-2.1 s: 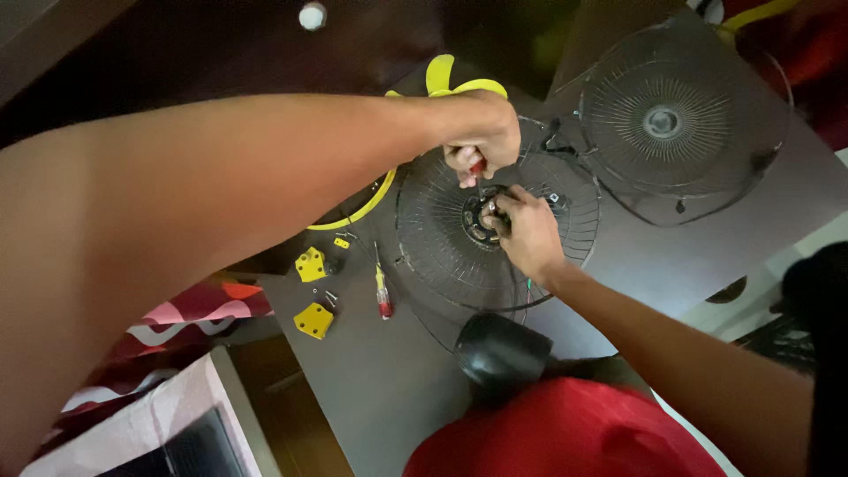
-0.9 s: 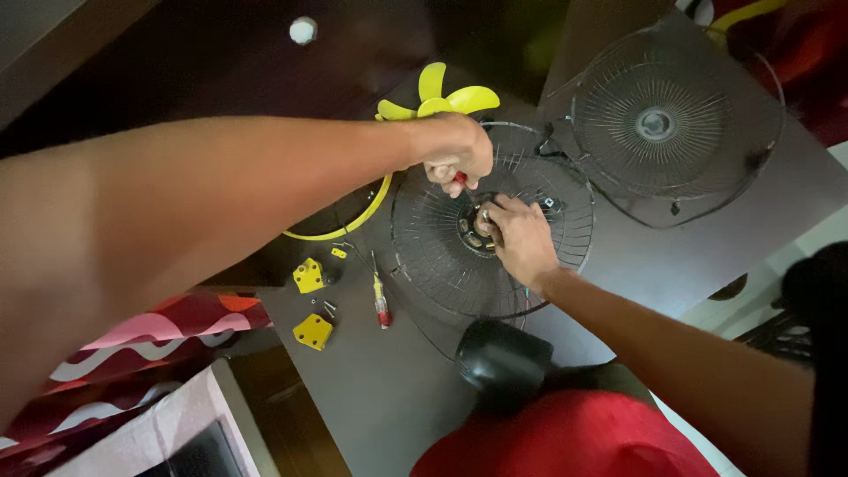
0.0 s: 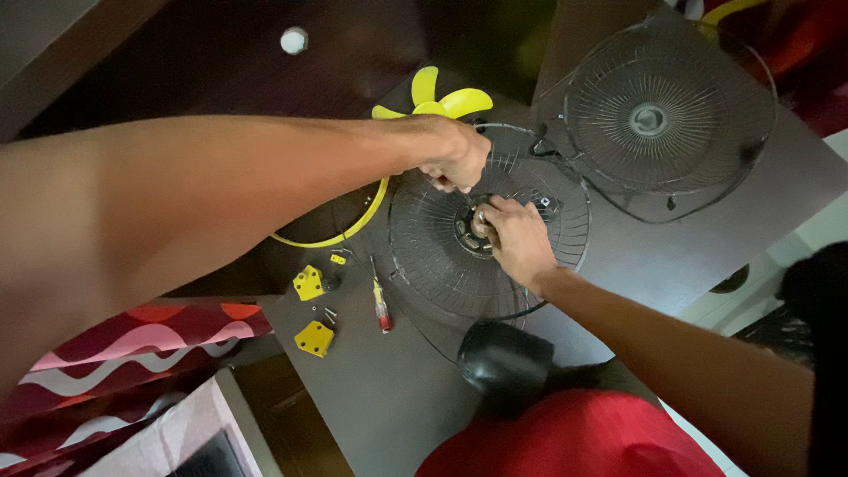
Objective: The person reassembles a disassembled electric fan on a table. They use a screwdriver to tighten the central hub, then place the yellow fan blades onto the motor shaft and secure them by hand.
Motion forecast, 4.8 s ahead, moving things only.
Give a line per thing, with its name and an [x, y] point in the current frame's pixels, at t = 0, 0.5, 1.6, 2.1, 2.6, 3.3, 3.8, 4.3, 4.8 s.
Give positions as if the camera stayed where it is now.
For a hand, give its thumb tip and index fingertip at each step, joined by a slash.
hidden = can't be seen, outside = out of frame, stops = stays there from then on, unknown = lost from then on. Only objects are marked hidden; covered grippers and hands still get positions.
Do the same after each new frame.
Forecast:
large screwdriver with red-orange handle: [457, 183] [458, 184] [465, 188] [453, 180] [446, 183] [447, 204] stops
left hand: [464, 186]/[442, 191] [455, 181]/[445, 187] [460, 189]/[471, 177] [466, 193]/[449, 200] [455, 173]/[450, 184] [447, 197]/[451, 208] [449, 198]/[448, 213] [448, 194]/[448, 208] [449, 193]/[449, 206]

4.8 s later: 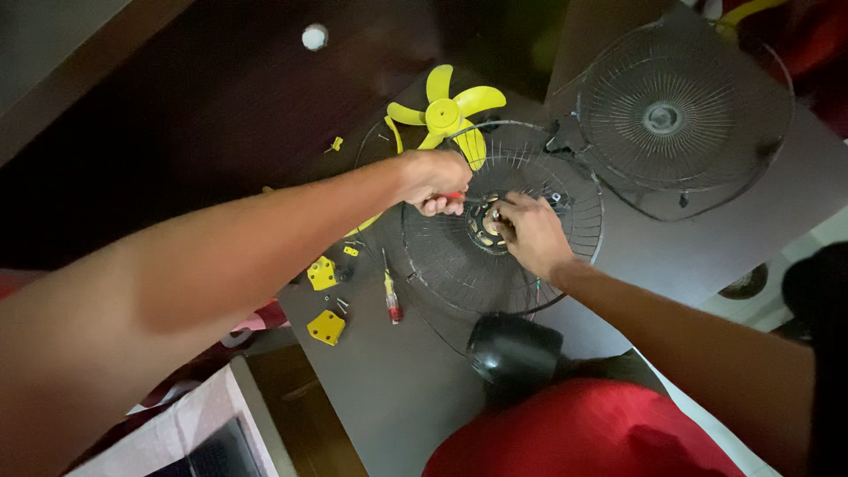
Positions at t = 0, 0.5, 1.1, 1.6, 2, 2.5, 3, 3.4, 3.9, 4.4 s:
large screwdriver with red-orange handle: [457, 197] [459, 193] [467, 184] [463, 181] [464, 186] stops
left hand: [460, 187]/[459, 199] [463, 186]/[461, 198] [468, 201]/[456, 194] [476, 193]/[455, 198] [478, 197]/[457, 207] [476, 195]/[468, 200] [477, 197]/[463, 195] [472, 196]/[454, 192] stops

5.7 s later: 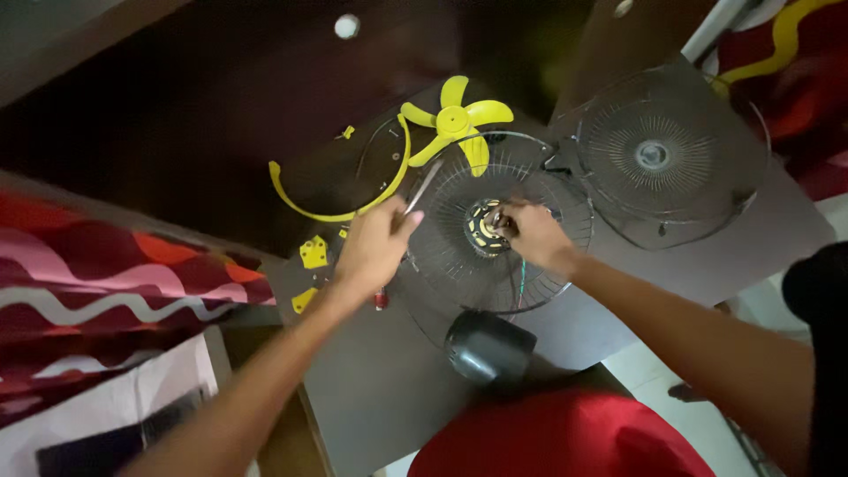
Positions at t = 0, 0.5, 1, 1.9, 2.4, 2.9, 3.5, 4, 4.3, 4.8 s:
large screwdriver with red-orange handle: [405, 213] [363, 345] [378, 352] stops
left hand: [420, 215]/[405, 227] [377, 336]/[371, 341] [388, 349]/[376, 355] [388, 339]/[366, 341] [381, 320]/[367, 327] [404, 225]/[394, 216] [471, 233]/[465, 216] [472, 238]/[464, 218] [472, 248]/[467, 228] [468, 269]/[461, 250]
right hand: [502, 230]/[492, 218] [515, 226]/[506, 212] [508, 250]/[502, 235] [536, 261]/[539, 246] [528, 261]/[528, 244] [578, 191]/[589, 187] [543, 136]/[541, 120] [535, 146]/[529, 134] [541, 139]/[534, 134] [534, 199]/[527, 191]

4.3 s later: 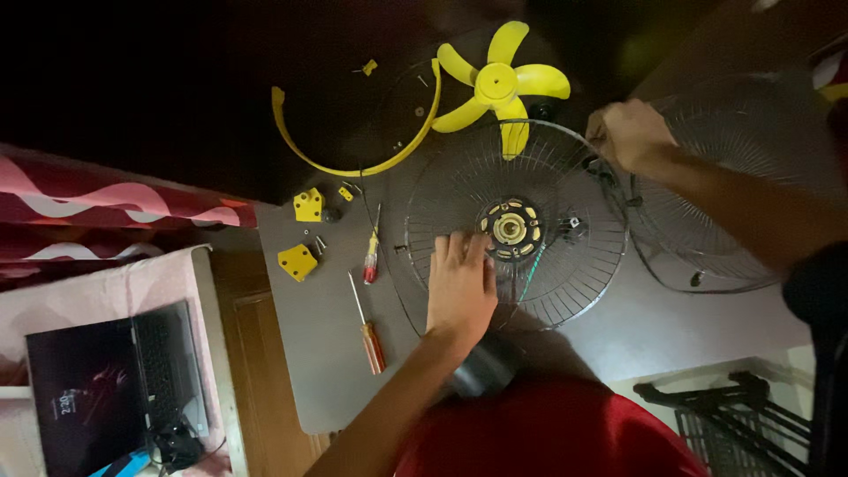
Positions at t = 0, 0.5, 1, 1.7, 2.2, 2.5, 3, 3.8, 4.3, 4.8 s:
large screwdriver with red-orange handle: [367, 326] [367, 326] [367, 326] [367, 326] [367, 326] [367, 326] [367, 326] [359, 322] [349, 322] [437, 306]
left hand: [487, 264]/[487, 241] [477, 288]/[474, 265] [462, 304]/[456, 279] [445, 303]/[436, 276] [443, 305]/[433, 278] [439, 309]/[429, 282] [420, 310]/[404, 287] [380, 334]/[355, 326] [353, 315]/[347, 323] [447, 309]/[435, 302]
right hand: [599, 144]/[592, 135] [573, 231]/[568, 218] [517, 256]/[515, 246] [519, 253]/[518, 244] [517, 251]/[516, 244] [522, 251]/[518, 245] [517, 258]/[517, 252] [517, 251]/[513, 243] [505, 278]/[511, 212] [500, 275]/[512, 214]

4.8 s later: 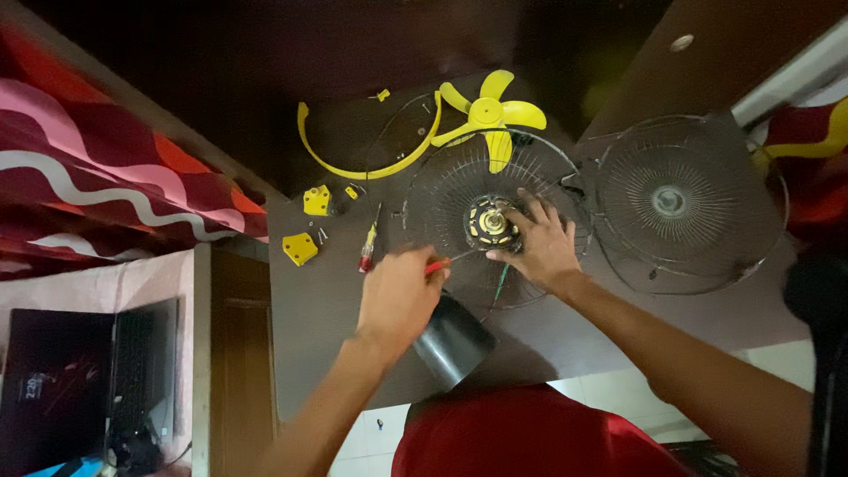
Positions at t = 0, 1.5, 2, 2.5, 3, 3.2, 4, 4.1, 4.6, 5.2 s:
large screwdriver with red-orange handle: [436, 266] [486, 226] hidden hidden hidden hidden [501, 190] stops
left hand: [445, 268]/[434, 265] [484, 227]/[484, 218] [504, 206]/[503, 187] [506, 199]/[493, 182] [511, 199]/[502, 172] [503, 197]/[502, 178] [497, 193]/[503, 185] [514, 198]/[511, 162] [497, 198]/[496, 190] [501, 195]/[496, 186]

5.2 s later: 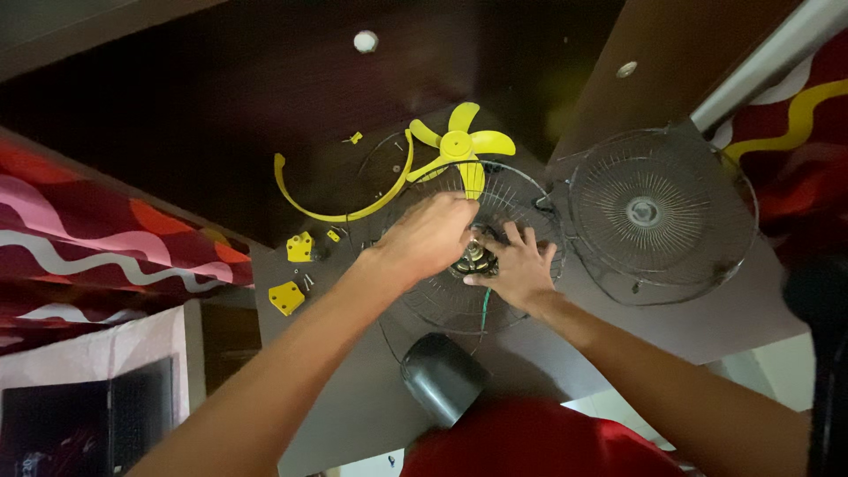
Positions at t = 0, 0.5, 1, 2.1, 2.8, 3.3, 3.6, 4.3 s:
left hand: [469, 232]/[465, 223] [470, 229]/[464, 214] [471, 238]/[465, 210] [463, 240]/[469, 202] [476, 231]/[469, 208] [473, 232]/[467, 219] [477, 238]/[462, 228] [473, 235]/[462, 220]

